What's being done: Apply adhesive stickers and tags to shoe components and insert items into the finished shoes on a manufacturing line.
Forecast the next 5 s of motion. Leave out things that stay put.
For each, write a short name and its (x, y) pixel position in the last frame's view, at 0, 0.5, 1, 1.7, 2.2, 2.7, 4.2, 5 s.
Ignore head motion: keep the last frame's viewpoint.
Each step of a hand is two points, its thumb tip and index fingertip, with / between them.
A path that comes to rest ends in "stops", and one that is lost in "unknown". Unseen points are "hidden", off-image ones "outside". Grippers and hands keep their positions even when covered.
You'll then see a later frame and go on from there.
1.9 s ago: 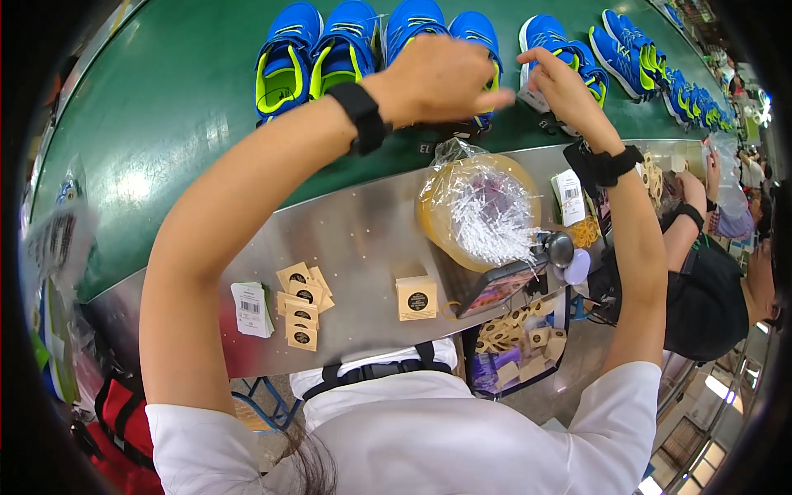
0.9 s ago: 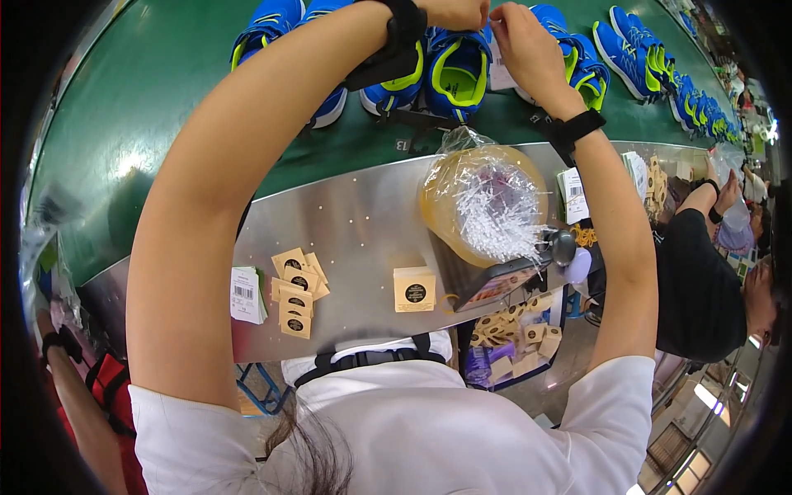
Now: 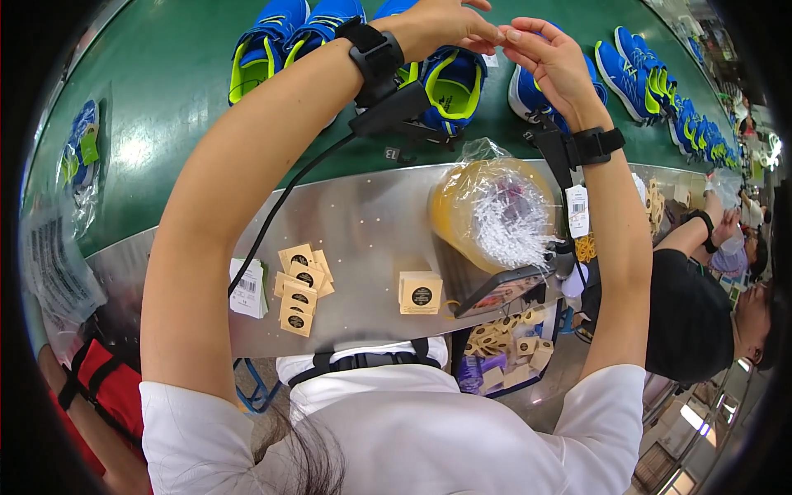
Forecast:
hang tag set with barcode label: (490, 57) (464, 50) (436, 44) stops
hang tag set with barcode label: hidden hidden hidden hidden hidden (257, 263) (312, 333) (537, 373)
left hand: (500, 35)/(488, 12) (482, 38)/(476, 15) (457, 50)/(484, 9) (500, 229)/(555, 211) (254, 246)/(247, 233) (248, 265)/(232, 268) (308, 336)/(302, 326) (450, 375)/(456, 362)
right hand: (515, 31)/(510, 22) (496, 24)/(498, 20) (539, 87)/(538, 71) (704, 325)/(713, 325) (333, 357)/(332, 341) (308, 321)/(312, 309) (334, 337)/(335, 332) (566, 372)/(563, 366)

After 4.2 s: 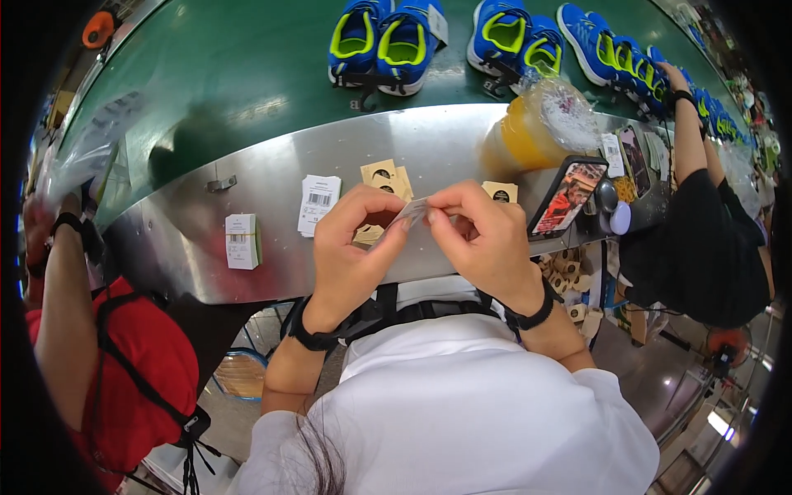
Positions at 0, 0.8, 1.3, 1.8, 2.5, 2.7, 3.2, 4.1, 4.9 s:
hang tag set with barcode label: (410, 213) (624, 253) (649, 217) (638, 98) hidden hidden hidden (473, 35) (458, 11)
pair of blue sneakers: (516, 43) (516, 43) (516, 43) (516, 43) (438, 34) (407, 28) (338, 33) (264, 45) (264, 45)
pair of blue sneakers: (594, 47) (594, 47) (594, 47) (594, 47) (551, 53) (491, 45) (426, 50) (395, 63) (395, 63)
left hand: (401, 225)/(399, 208) (536, 277)/(542, 253) (503, 184)/(508, 165) (471, 88)/(482, 70) (427, 87)/(427, 62) (401, 75)/(399, 50) (376, 12)/(367, 4) (447, 10)/(444, 13) outside
right hand: (434, 214)/(438, 202) (639, 247)/(635, 240) (659, 211)/(657, 193) (640, 82)/(631, 75) (554, 58)/(575, 64) (499, 41)/(517, 44) (481, 26)/(476, 27) (471, 6)/(467, 6) outside

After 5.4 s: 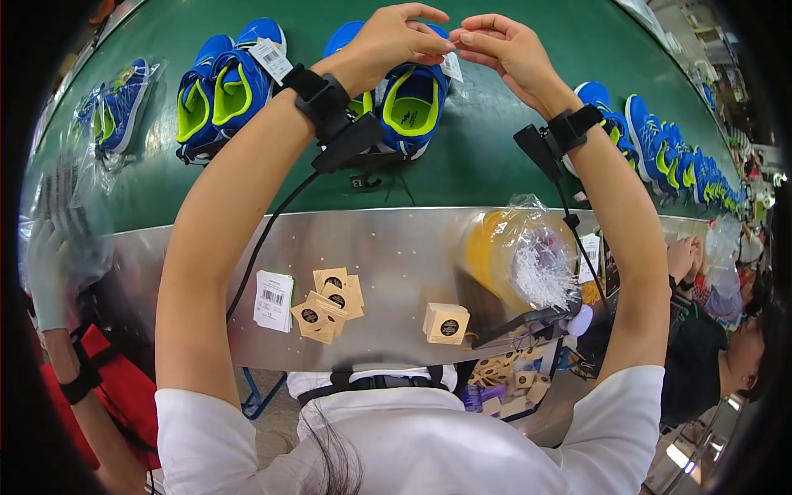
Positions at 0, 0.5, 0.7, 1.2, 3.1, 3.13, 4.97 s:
hang tag set with barcode label: (452, 64) (432, 62) (426, 67) (424, 64) (315, 89) stops
hang tag set with barcode label: hidden hidden hidden hidden (259, 283) (256, 287) (415, 324)
left hand: (451, 42)/(443, 23) (433, 37)/(430, 24) (433, 46)/(426, 25) (401, 40)/(403, 7) (258, 276)/(260, 272) (256, 283)/(260, 279) (414, 366)/(426, 376)
right hand: (465, 35)/(460, 23) (449, 32)/(446, 26) (440, 36)/(438, 31) (422, 22)/(430, 6) (336, 317)/(344, 311) (336, 318)/(344, 313) (479, 358)/(469, 361)

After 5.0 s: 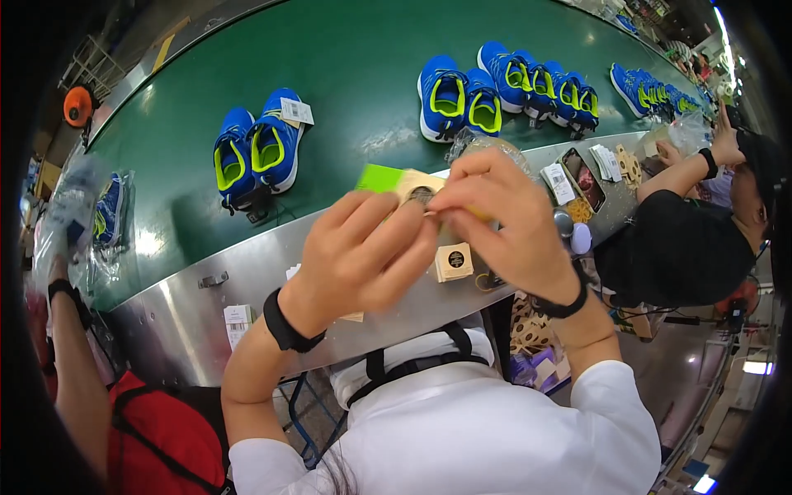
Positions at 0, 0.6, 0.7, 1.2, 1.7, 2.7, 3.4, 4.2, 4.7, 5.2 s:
hang tag set with barcode label: (398, 186) (568, 111) (560, 108) (513, 95) (459, 84) (418, 83) (407, 85) (391, 89) (381, 92) (371, 92)
pair of blue sneakers: (460, 101) (452, 103) (455, 104) (307, 98) (224, 139) stops
pair of blue sneakers: (514, 78) (514, 78) (514, 78) (466, 84) (321, 130) stops
left hand: (416, 240)/(422, 227) (472, 151)/(474, 138) (472, 149)/(467, 140) (327, 118)/(318, 111) (407, 72)/(408, 70) (398, 64)/(400, 66) (400, 64)/(395, 62) (387, 70)/(382, 67) (378, 70)/(368, 64) (365, 70)/(357, 65)
right hand: (458, 209)/(446, 199) (563, 96)/(557, 95) (551, 95)/(559, 99) (471, 88)/(489, 94) (465, 70)/(444, 63) (422, 49)/(413, 52) (413, 55)/(408, 54) (404, 57)/(395, 63) (381, 65)/(376, 69) (370, 64)/(364, 69)

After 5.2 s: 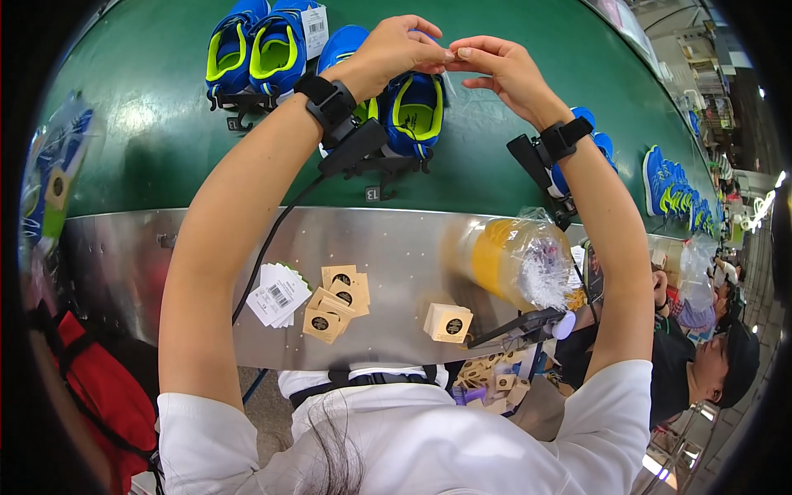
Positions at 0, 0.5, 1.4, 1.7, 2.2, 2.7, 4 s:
hang tag set with barcode label: (447, 84) (432, 78) (386, 99) stops
hang tag set with barcode label: hidden hidden hidden hidden (286, 269) (271, 290) (364, 346)
left hand: (454, 53)/(442, 37) (416, 51)/(415, 31) (521, 263)/(543, 238) (337, 235)/(337, 209) (290, 269)/(264, 259) (273, 342)/(270, 337) (361, 331)/(354, 299)
right hand: (463, 48)/(450, 47) (425, 47)/(422, 47) (701, 324)/(702, 302) (388, 374)/(389, 355) (343, 314)/(357, 304) (335, 335)/(351, 334) (395, 341)/(401, 334)

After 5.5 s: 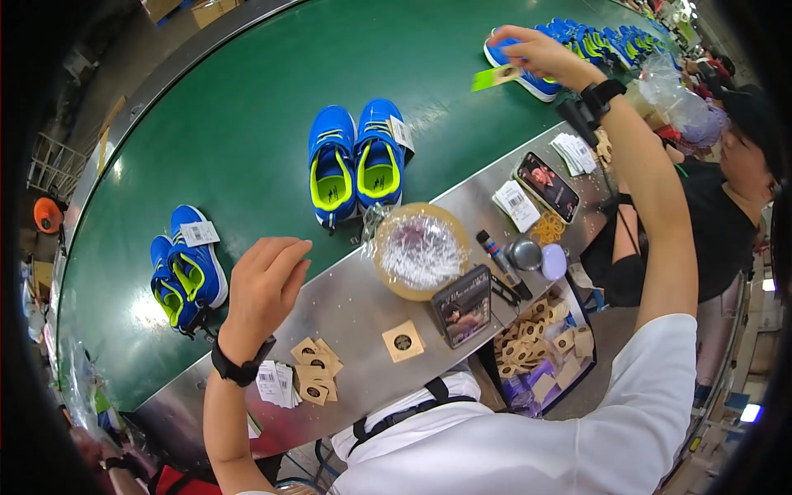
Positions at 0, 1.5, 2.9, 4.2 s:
hang tag set with barcode label: (496, 77) (437, 93) (355, 119) (316, 122)
pair of blue sneakers: (525, 62) (338, 148) stops
left hand: (302, 267)/(305, 247) (324, 147)/(322, 139) (329, 108)/(328, 104) (315, 126)/(307, 101)
right hand: (505, 53)/(488, 45) (418, 57)/(399, 57) (350, 79)/(344, 75) (319, 120)/(316, 109)

